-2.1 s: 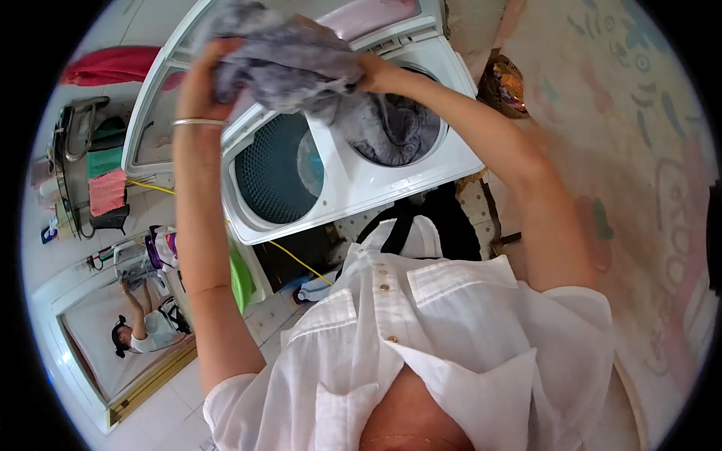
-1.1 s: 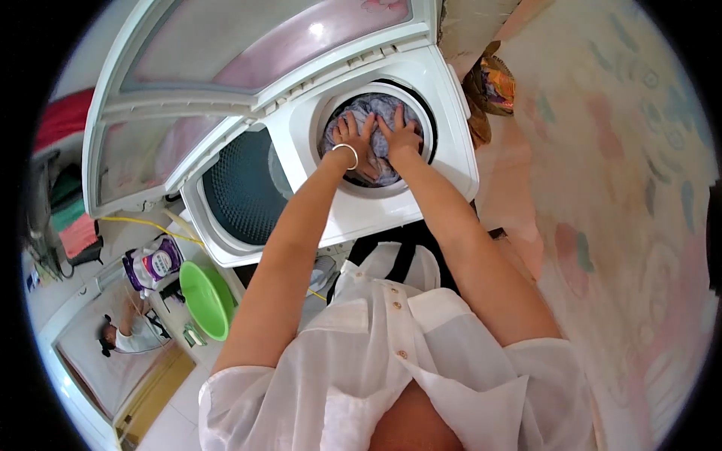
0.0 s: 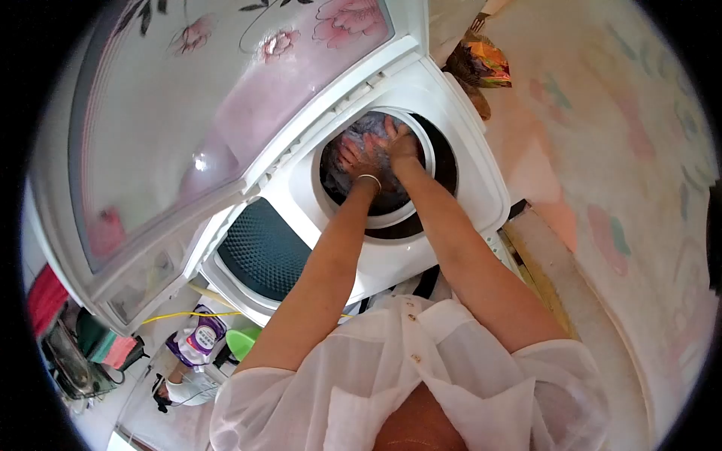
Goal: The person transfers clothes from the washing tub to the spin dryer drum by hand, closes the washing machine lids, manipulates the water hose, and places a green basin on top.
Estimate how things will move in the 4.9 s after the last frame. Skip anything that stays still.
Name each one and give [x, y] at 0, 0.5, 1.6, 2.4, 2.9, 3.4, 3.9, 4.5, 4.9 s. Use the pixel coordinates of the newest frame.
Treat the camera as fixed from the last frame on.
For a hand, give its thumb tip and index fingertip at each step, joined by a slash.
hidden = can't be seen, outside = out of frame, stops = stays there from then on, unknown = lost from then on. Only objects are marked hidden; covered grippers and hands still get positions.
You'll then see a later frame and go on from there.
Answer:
gray-purple garment: [367, 156] [383, 169] [371, 160] [383, 193] stops
large pink lid with window: [152, 280] [152, 280] [152, 280] [160, 286] [228, 324] [266, 272] stops
pink floral lid with window: [220, 113] [220, 113] [220, 113] [214, 168] [311, 294] [386, 200] [384, 194] stops
long pink control panel cover: hidden hidden hidden hidden [230, 132] [230, 132] [235, 114] [222, 126] [222, 119]
left hand: [390, 182]/[362, 134] [360, 201]/[359, 154] [369, 180]/[351, 148] [106, 340]/[82, 352] [267, 375]/[252, 382] [343, 311]/[339, 305] [184, 250]/[181, 255] [171, 264]/[170, 262] [241, 314]/[234, 310]
right hand: [406, 153]/[373, 139] [397, 184]/[366, 150] [398, 184]/[356, 143] [136, 401]/[88, 402] [391, 393]/[372, 394] [429, 290]/[411, 291] [264, 279]/[261, 272] [240, 185]/[228, 175] [237, 163]/[227, 153]

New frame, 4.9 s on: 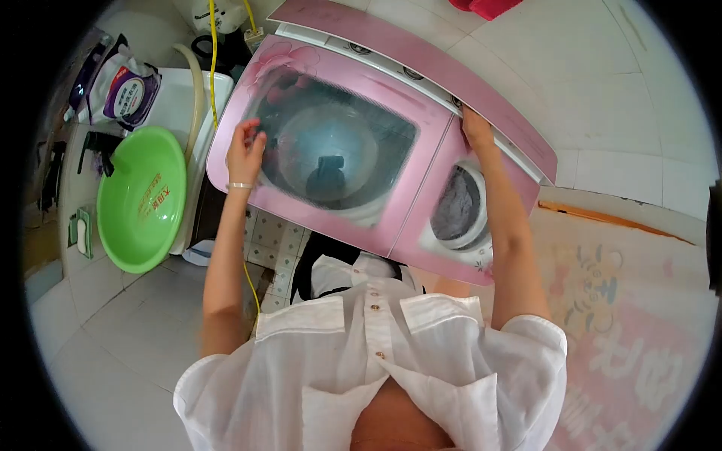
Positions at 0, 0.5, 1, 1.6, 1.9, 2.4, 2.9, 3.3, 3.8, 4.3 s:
long pink control panel cover: [434, 65] [443, 72] [455, 87] [455, 87] [455, 87] [455, 87] [455, 87] [441, 86] [444, 80] [430, 66]
left hand: [263, 133]/[256, 121] [294, 180]/[281, 164] [309, 177]/[295, 160] [307, 174]/[292, 157] [308, 173]/[293, 157] [306, 168]/[288, 154] [275, 55]/[261, 49] [276, 20]/[259, 24] outside/[276, 5] [276, 131]/[259, 117]
right hand: [462, 107]/[461, 96] [454, 115]/[468, 106] [396, 212]/[378, 193] [505, 257]/[507, 251] [515, 211]/[520, 201] [536, 220]/[539, 215] [531, 243]/[534, 242] [520, 256]/[519, 264] [461, 134]/[462, 125] [455, 99]/[460, 101]

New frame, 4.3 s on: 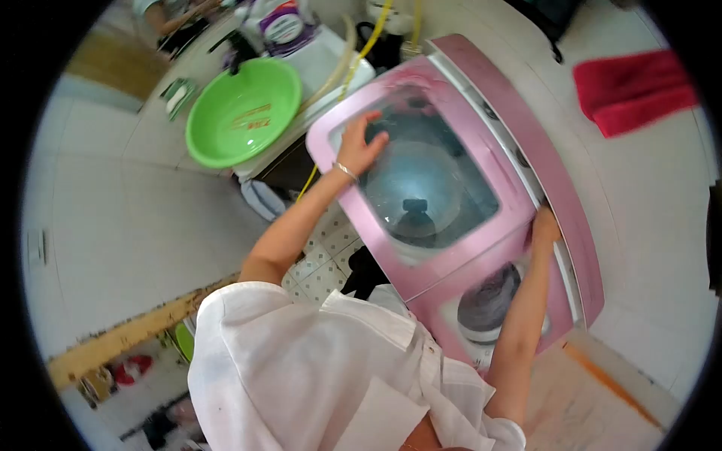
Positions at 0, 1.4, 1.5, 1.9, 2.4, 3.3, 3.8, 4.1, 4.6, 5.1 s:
long pink control panel cover: [541, 163] [556, 212] stops
green plastic basin: [243, 113] [171, 125] [184, 105] [212, 99] [388, 153] [449, 137] [444, 140] [442, 139] [443, 135] [444, 133]
left hand: [384, 136]/[378, 115] [191, 176]/[183, 182] [195, 170]/[187, 174] [202, 166]/[195, 166] [309, 215]/[317, 202] [376, 185]/[373, 168] [392, 194]/[386, 171] stops
right hand: [547, 203]/[550, 208] [458, 284]/[468, 269] [459, 285]/[469, 270] [460, 284]/[470, 271] [460, 282]/[471, 270] [452, 366]/[483, 354] stops

